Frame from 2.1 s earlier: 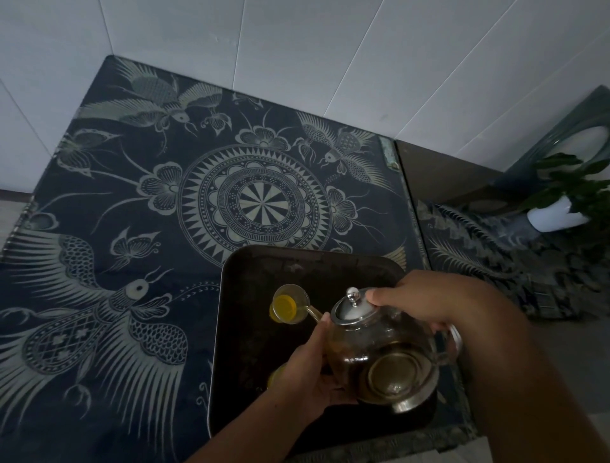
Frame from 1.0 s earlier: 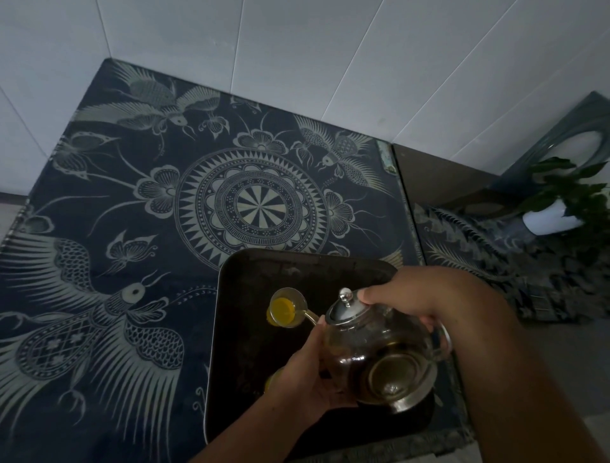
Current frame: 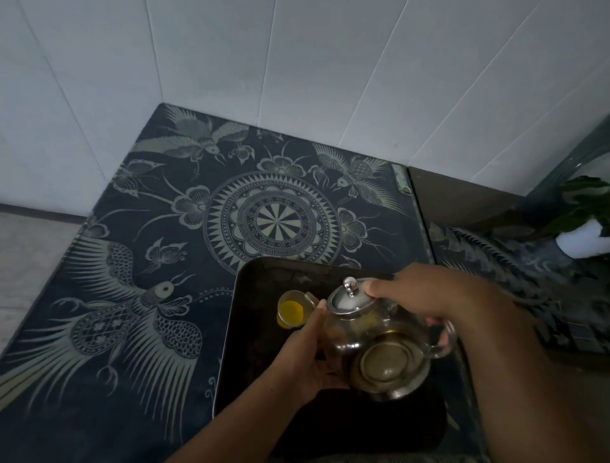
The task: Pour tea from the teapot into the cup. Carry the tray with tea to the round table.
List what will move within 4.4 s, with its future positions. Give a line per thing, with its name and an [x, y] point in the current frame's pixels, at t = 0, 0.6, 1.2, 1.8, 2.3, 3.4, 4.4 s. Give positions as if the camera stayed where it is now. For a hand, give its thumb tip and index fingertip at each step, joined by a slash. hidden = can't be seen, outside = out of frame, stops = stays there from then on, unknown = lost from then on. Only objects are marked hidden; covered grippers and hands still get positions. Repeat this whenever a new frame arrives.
glass teapot with metal lid: [374, 341] [316, 382] [158, 351] [143, 348] [134, 350] [146, 361] [146, 361]
left hand: [325, 298]/[349, 317] [257, 311]/[271, 336] [136, 295]/[143, 316] [142, 302]/[152, 312] [152, 300]/[158, 305] [297, 318]/[290, 297] [240, 336]/[230, 314]
right hand: [357, 282]/[382, 306] [339, 330]/[326, 310] [177, 335]/[208, 303] [144, 344]/[184, 335] [135, 360]/[174, 358] [438, 310]/[431, 299] [414, 349]/[433, 330]

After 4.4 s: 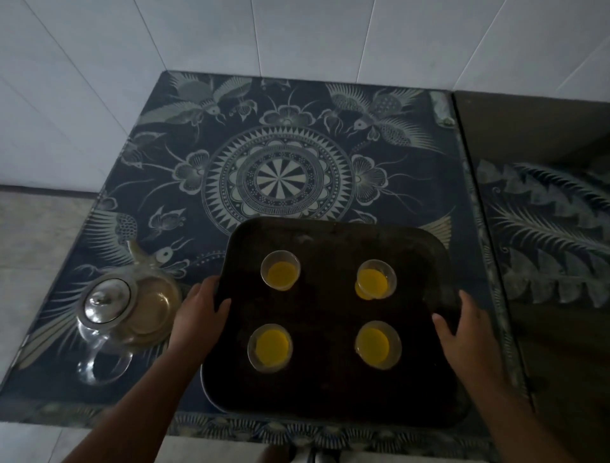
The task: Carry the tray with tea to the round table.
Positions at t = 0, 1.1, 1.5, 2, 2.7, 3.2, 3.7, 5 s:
dark serving tray: [329, 315] [332, 310] [339, 280] [353, 210] [353, 131] [242, 217] outside hidden
clear plastic cup of tea: [280, 271] [277, 265] [270, 220] [242, 109] outside outside outside hidden
clear plastic cup of tea: [376, 280] [376, 273] [387, 226] [422, 112] outside [298, 14] hidden hidden
clear plastic cup of tea: [271, 347] [268, 344] [258, 308] [217, 226] [127, 132] outside outside hidden
clear plastic cup of tea: [377, 345] [378, 339] [394, 299] [443, 210] [519, 97] [377, 182] hidden hidden
left hand: [229, 298]/[221, 277] [222, 296]/[214, 272] [200, 260]/[201, 233] [139, 174]/[145, 136] [30, 90]/[47, 48] outside unknown
right hand: [435, 315]/[464, 293] [451, 307]/[462, 282] [483, 269]/[492, 239] [576, 189]/[558, 150] outside [531, 74]/[525, 5] [90, 169]/[75, 65] unknown

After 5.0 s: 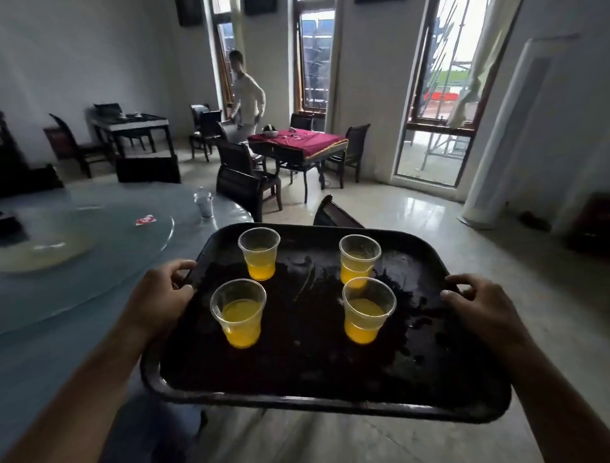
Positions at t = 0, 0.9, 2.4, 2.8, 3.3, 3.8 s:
dark serving tray: [319, 313] [194, 296] [95, 326] [108, 333] [115, 339] [113, 338]
clear plastic cup of tea: [259, 253] [95, 275] [14, 331] [36, 343] [51, 348] [49, 348]
clear plastic cup of tea: [358, 259] [203, 237] [106, 284] [117, 297] [125, 305] [123, 305]
clear plastic cup of tea: [239, 312] [100, 342] [35, 378] [59, 385] [72, 387] [70, 385]
clear plastic cup of tea: [367, 309] [227, 273] [132, 308] [142, 319] [148, 326] [145, 326]
left hand: [189, 290]/[196, 268] [9, 357]/outside outside outside [3, 408]/outside [3, 409]/outside
right hand: [441, 296]/[442, 283] [274, 235]/[271, 228] [172, 272]/[167, 263] [175, 283]/[171, 273] [177, 292]/[176, 282] [175, 290]/[173, 280]

